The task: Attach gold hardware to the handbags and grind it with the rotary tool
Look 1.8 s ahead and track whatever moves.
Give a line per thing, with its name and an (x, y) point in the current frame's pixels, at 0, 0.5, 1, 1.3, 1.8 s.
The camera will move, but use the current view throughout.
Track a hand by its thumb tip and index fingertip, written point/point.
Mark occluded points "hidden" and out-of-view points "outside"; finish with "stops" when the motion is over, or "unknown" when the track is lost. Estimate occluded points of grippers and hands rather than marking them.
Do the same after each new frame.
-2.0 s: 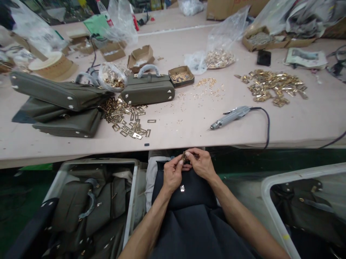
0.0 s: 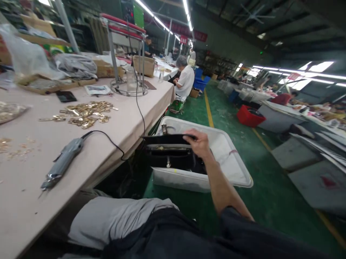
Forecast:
black handbag: (172, 150) (196, 158) (180, 172) hidden hidden
right hand: (186, 137)/(184, 136) (204, 164)/(203, 165) (106, 235)/(105, 240) (80, 253)/(67, 257) (78, 257)/(67, 256)

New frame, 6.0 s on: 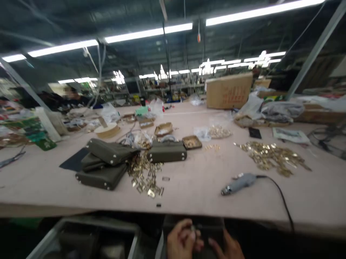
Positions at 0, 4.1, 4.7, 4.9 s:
olive green handbag: (195, 237) outside outside outside
gold clasp piece: hidden (208, 230) (196, 234) (196, 234)
left hand: (197, 219)/(193, 213) (209, 232)/(202, 231) (198, 239)/(197, 235) (198, 239)/(197, 234)
right hand: (209, 212)/(210, 204) (211, 225)/(208, 223) (198, 229)/(196, 226) (197, 232)/(196, 228)

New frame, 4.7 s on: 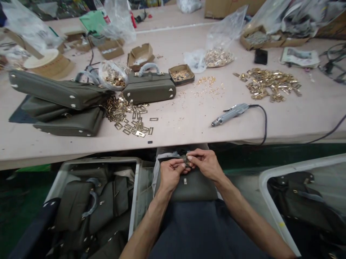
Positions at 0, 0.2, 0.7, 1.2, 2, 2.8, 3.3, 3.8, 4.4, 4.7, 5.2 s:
gold clasp piece: (187, 160) (186, 161) (187, 163) (187, 166) (185, 164) (184, 164) (184, 168) (184, 161) (186, 157) stops
left hand: (189, 164)/(187, 160) (189, 163)/(187, 160) (189, 163)/(186, 161) (188, 163)/(186, 160) (189, 166)/(187, 162) (187, 165)/(185, 164) (185, 165)/(181, 163) (183, 161)/(183, 162) (189, 159)/(187, 154) (190, 160)/(188, 155) (189, 158)/(186, 152)
right hand: (188, 158)/(187, 156) (188, 160)/(187, 157) (190, 162)/(190, 161) (193, 170)/(185, 164) (186, 161)/(185, 159) (188, 164)/(183, 160) (191, 172)/(182, 167) (189, 160)/(186, 162) (189, 156)/(187, 152) (186, 155)/(186, 154) (187, 152)/(187, 150)

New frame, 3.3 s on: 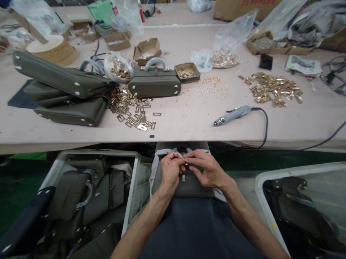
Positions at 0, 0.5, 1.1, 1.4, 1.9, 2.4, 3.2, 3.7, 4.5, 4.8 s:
olive green handbag: (185, 179) (186, 180) (186, 179) (186, 179) (186, 178) (187, 178) (186, 180) (184, 179) (177, 182) (175, 181)
gold clasp piece: (185, 163) (185, 156) (187, 152) (187, 152) (187, 151) (189, 151) (187, 154) (186, 153) (182, 155) (180, 154)
left hand: (185, 160)/(182, 159) (184, 156)/(184, 157) (190, 154)/(188, 150) (191, 156)/(189, 151) (190, 154)/(187, 148) (192, 154)/(187, 149) (190, 153)/(189, 152) (190, 152)/(188, 150) (182, 154)/(183, 152) (181, 154)/(182, 152)
right hand: (192, 167)/(184, 162) (190, 155)/(187, 157) (190, 152)/(188, 148) (188, 150)/(187, 150) (189, 148)/(188, 147) (190, 145)/(188, 147) (187, 146)/(186, 150) (186, 145)/(186, 148) (153, 129)/(154, 121) (150, 128)/(149, 122)

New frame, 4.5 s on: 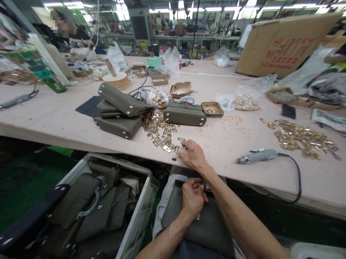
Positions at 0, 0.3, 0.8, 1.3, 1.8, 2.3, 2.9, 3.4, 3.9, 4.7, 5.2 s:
olive green handbag: (195, 217) (192, 215) (196, 212) (199, 212) (201, 212) (201, 213) (200, 214) (200, 215) (201, 214) (202, 215) (203, 218)
gold clasp piece: (203, 186) (201, 184) (204, 180) (205, 182) (206, 183) (206, 183) (205, 183) (205, 182) stops
gold rectangular slotted plate: (177, 149) (175, 149) (205, 176) (205, 180) (206, 181) (206, 182) (205, 181) stops
left hand: (204, 185)/(203, 183) (202, 185)/(203, 183) (204, 182)/(206, 178) (206, 183)/(208, 178) (208, 183)/(209, 178) (208, 184)/(209, 180) (207, 184)/(207, 179) stops
right hand: (179, 153)/(181, 146) (176, 151)/(176, 145) (208, 170)/(207, 168) (208, 176)/(206, 175) (209, 177)/(206, 176) (209, 176)/(206, 175) (210, 178)/(206, 175) stops

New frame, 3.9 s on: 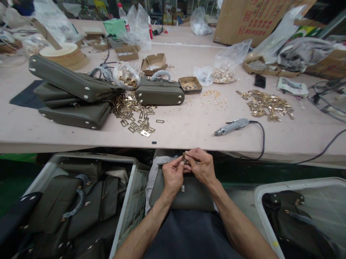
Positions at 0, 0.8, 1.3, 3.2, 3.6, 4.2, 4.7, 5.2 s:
grey corded rotary tool: (232, 127) (232, 127) (232, 127) (230, 123) (218, 121) (215, 121) stops
right hand: (189, 156)/(185, 154) (189, 156)/(185, 154) (189, 156)/(184, 154) (241, 112)/(234, 117) (223, 108)/(222, 114) (221, 108)/(218, 115) (219, 108)/(218, 115) (217, 108)/(217, 115)

